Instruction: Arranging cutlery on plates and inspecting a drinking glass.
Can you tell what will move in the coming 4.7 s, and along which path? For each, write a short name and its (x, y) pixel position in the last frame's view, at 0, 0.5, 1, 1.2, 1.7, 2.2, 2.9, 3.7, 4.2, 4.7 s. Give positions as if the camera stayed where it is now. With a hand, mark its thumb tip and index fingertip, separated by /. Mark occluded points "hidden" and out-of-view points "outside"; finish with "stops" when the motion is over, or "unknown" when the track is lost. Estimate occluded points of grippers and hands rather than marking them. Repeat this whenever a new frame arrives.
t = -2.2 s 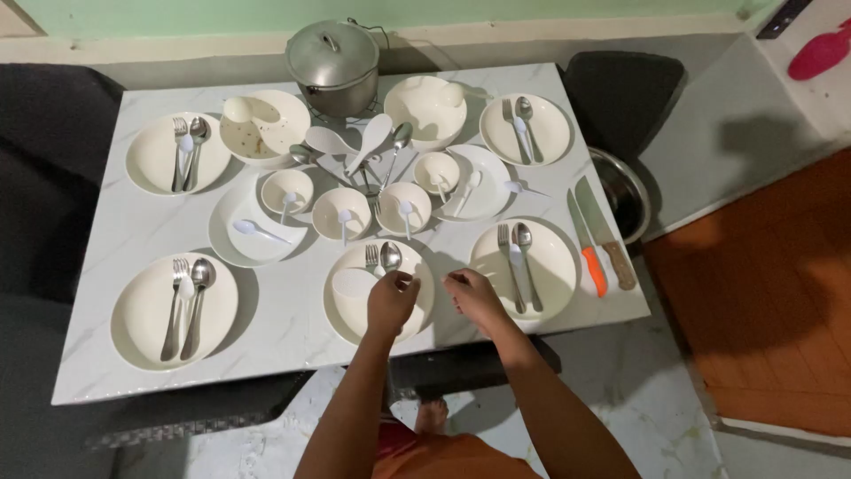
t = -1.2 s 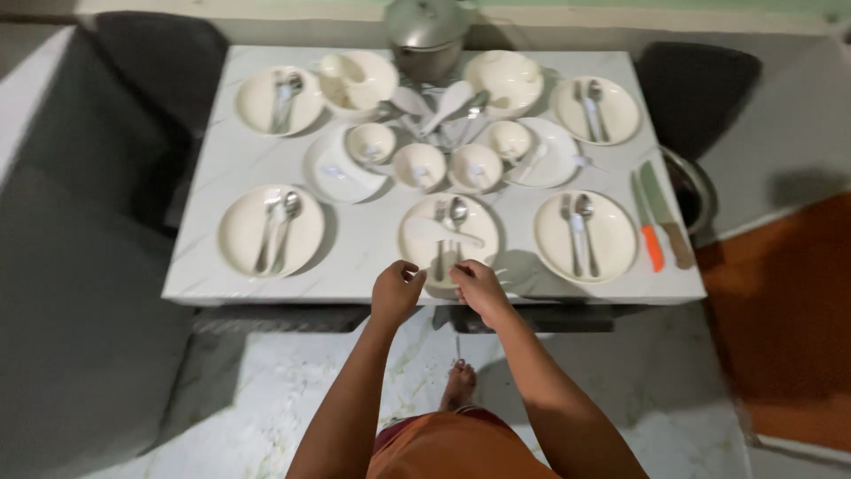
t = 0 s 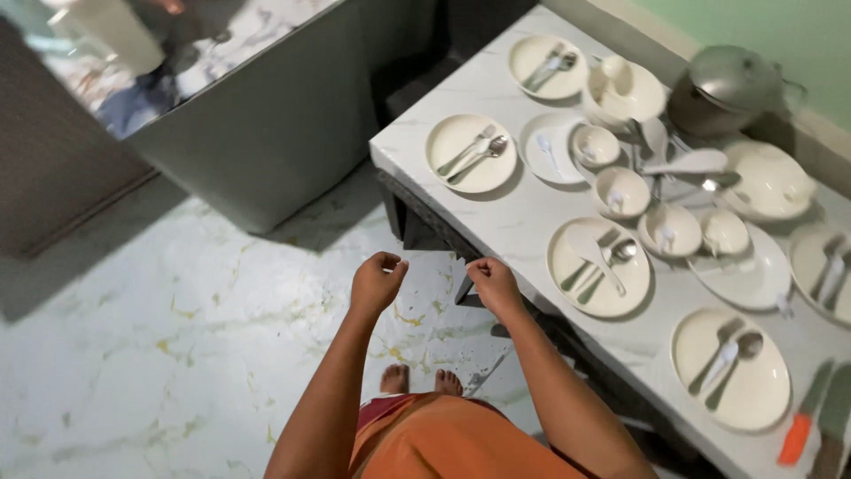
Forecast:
left hand: (404, 263)/(396, 262) (356, 274)/(348, 274) (274, 242)/(269, 242) (251, 224)/(244, 220) (232, 181)/(224, 179) (224, 123)/(217, 124) (226, 68)/(220, 71) outside outside outside
right hand: (469, 266)/(469, 271) (415, 255)/(420, 261) (327, 223)/(334, 228) (298, 207)/(306, 214) (264, 174)/(272, 180) (251, 122)/(258, 131) (252, 65)/(259, 73) outside/(224, 6) outside outside

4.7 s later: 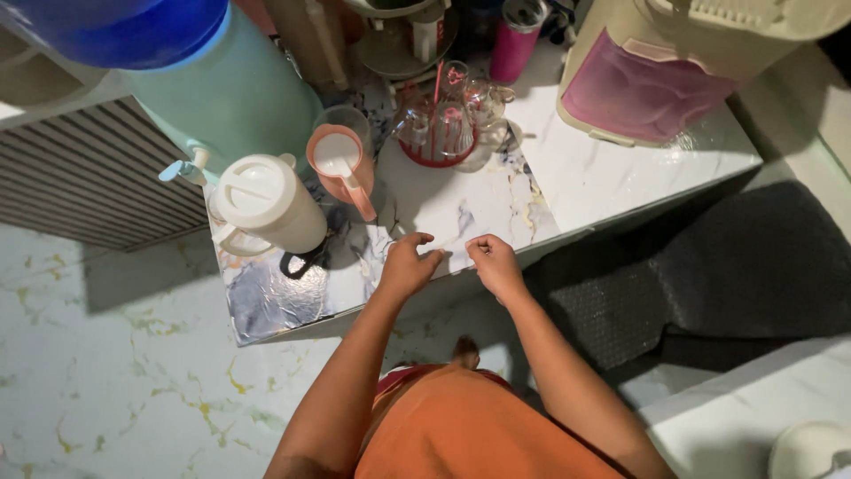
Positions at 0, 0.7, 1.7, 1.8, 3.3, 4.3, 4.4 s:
clear glass mug: (483, 106) (483, 106) (483, 106) (483, 106) (477, 90) stops
left hand: (441, 252)/(428, 239) (463, 221)/(448, 210) (432, 164)/(412, 144) (432, 164)/(411, 144) (428, 105)/(399, 73) (468, 107)/(461, 79) (469, 108)/(465, 81)
right hand: (468, 245)/(468, 248) (482, 212)/(482, 217) (445, 165)/(446, 169) (445, 164)/(446, 167) (474, 82)/(487, 64) (472, 92)/(501, 81) (473, 94)/(500, 84)

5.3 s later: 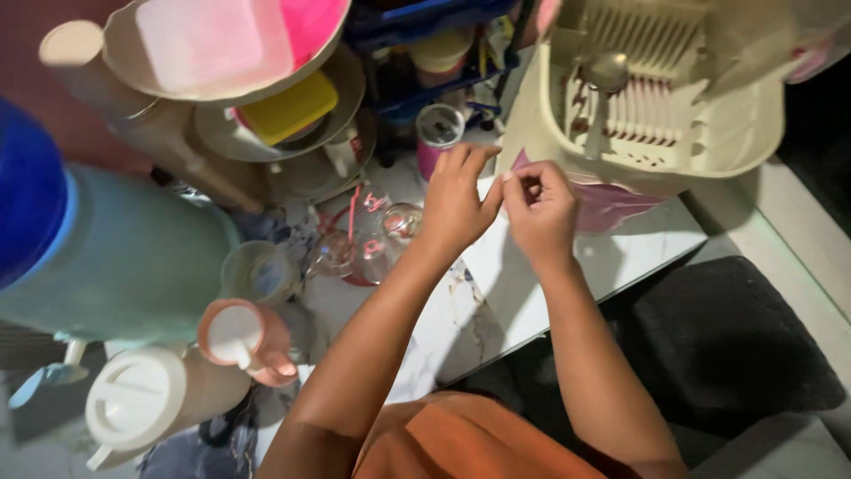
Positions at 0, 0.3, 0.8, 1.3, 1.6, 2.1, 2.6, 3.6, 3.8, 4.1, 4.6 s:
large metal serving spoon: (600, 104) (600, 104) (615, 114) (596, 103) (522, 155) (468, 243) (471, 301) (469, 462) outside outside outside
left hand: (502, 180)/(497, 150) (568, 173)/(568, 132) (593, 172)/(592, 142) (588, 168)/(574, 143) (528, 202)/(548, 212) (464, 291)/(476, 309) (467, 358)/(474, 380) outside outside outside outside
right hand: (508, 174)/(516, 181) (601, 125)/(614, 131) (610, 146)/(640, 130) (616, 160)/(636, 140) (539, 231)/(552, 226) (467, 316)/(466, 296) (469, 381)/(459, 397) outside outside outside outside

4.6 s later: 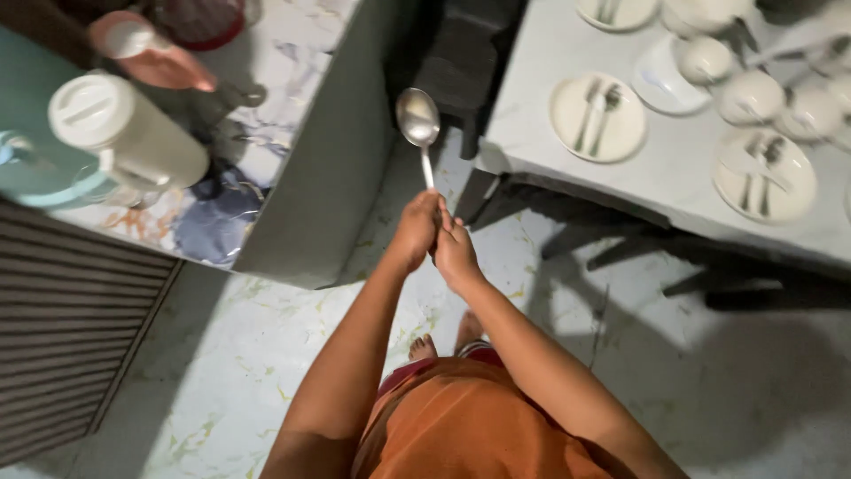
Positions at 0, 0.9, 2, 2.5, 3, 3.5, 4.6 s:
large metal serving spoon: (424, 149) (685, 313) (822, 294) outside outside outside outside
left hand: (431, 192)/(443, 208) (672, 352)/(673, 377) (804, 333)/(797, 355) outside outside outside outside
right hand: (441, 215)/(431, 237) (660, 373)/(642, 391) (779, 356)/(760, 368) (842, 360)/(827, 380) outside outside outside

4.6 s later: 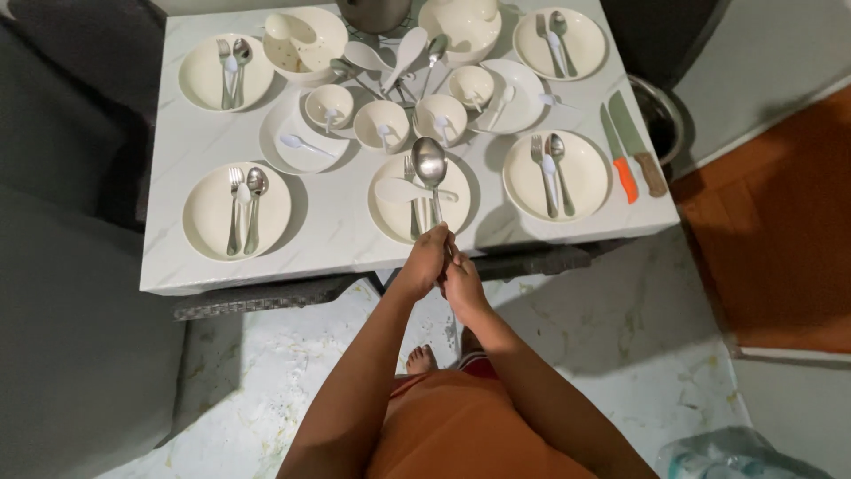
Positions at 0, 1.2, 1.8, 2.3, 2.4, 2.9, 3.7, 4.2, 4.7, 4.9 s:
large metal serving spoon: (433, 190) (407, 94) (363, 39) (342, 11) (339, 2) outside outside stops
left hand: (441, 223)/(453, 245) (432, 114)/(446, 132) (362, 32)/(374, 32) outside outside outside outside outside stops
right hand: (447, 253)/(445, 265) (443, 133)/(441, 164) (391, 60)/(397, 79) (374, 22)/(374, 36) (376, 8)/(377, 23) outside outside outside outside outside

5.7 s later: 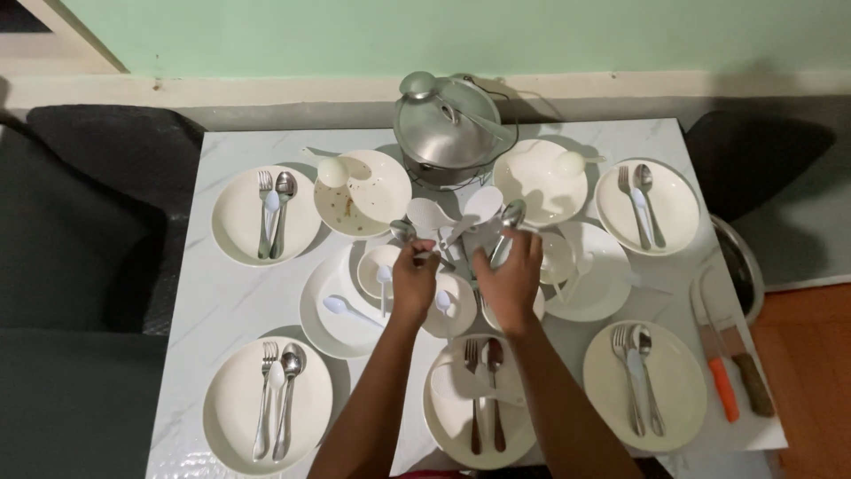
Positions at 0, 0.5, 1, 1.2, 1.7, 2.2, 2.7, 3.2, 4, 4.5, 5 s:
left hand: (438, 256)/(433, 247) (461, 295)/(459, 286) (499, 349)/(496, 340) (525, 389)/(519, 377) outside/(583, 468) outside outside outside outside outside outside
right hand: (480, 251)/(505, 232) (496, 315)/(512, 299) (535, 366)/(549, 353) (556, 408)/(572, 384) outside outside outside outside outside outside outside

